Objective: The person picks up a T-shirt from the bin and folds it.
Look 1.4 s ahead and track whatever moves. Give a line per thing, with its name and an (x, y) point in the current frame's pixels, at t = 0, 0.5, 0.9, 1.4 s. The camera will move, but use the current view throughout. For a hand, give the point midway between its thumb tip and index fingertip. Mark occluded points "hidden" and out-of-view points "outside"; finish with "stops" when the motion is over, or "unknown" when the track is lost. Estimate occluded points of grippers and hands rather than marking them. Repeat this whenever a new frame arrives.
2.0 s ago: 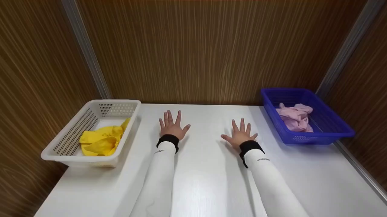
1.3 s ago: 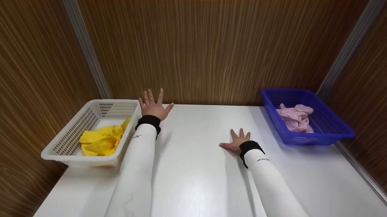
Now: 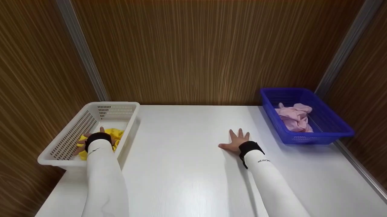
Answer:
yellow T-shirt: (108, 141) (111, 139) (110, 127) (119, 84)

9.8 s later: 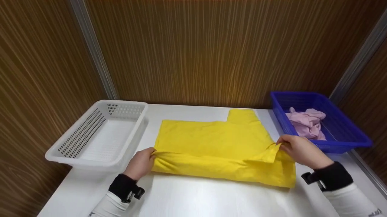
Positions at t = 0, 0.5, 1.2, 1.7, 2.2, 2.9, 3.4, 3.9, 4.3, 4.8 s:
left hand: (160, 155) (156, 145) (155, 153) (155, 154) (155, 157) (174, 149) (175, 156) (164, 128) (168, 125) (170, 119)
right hand: (280, 145) (265, 129) (284, 164) (288, 170) (289, 176) (264, 156) (262, 162) (264, 134) (266, 127) (266, 123)

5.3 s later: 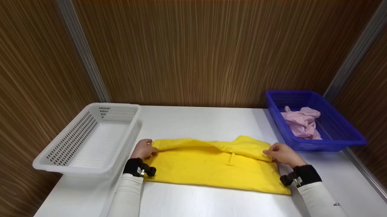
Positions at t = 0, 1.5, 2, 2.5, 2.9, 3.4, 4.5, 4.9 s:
yellow T-shirt: (215, 164) (215, 161) (212, 165) (213, 165) (213, 165) (213, 165) (211, 150) (212, 154)
left hand: (158, 141) (155, 130) (157, 152) (156, 149) (161, 138) (169, 139) (180, 154) (190, 164)
right hand: (270, 150) (276, 132) (261, 181) (261, 186) (248, 171) (246, 173) (240, 153) (237, 144)

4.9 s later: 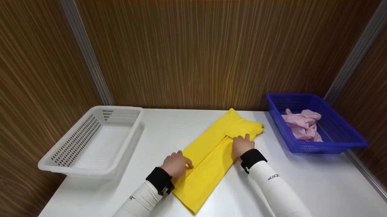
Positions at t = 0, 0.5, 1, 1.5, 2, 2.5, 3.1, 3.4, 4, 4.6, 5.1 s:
yellow T-shirt: (213, 156) (220, 159) (220, 159) (220, 158) (221, 158) (220, 154) (220, 154) (221, 164) (223, 161) (221, 154) (221, 155)
left hand: (191, 166) (217, 178) (218, 178) (219, 207) (217, 195) (219, 189) (216, 195) (217, 212) (212, 158) (209, 146) (200, 147)
right hand: (238, 146) (234, 138) (232, 146) (239, 198) (235, 202) (237, 193) (244, 197) (246, 216) (247, 162) (239, 148) (249, 160)

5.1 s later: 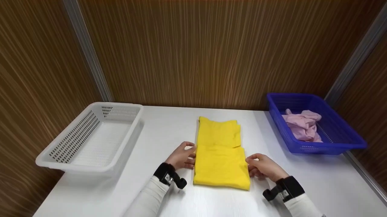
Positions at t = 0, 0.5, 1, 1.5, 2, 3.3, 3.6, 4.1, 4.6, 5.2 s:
yellow T-shirt: (221, 154) (221, 154) (220, 154) (220, 155) (221, 155) (220, 153) (219, 153) (220, 153) (224, 170) (221, 160)
left hand: (199, 145) (203, 171) (201, 178) (200, 182) (199, 182) (216, 177) (216, 180) (203, 178) (202, 173) (204, 137)
right hand: (249, 160) (251, 180) (253, 184) (254, 185) (254, 183) (234, 181) (238, 176) (243, 179) (254, 179) (241, 144)

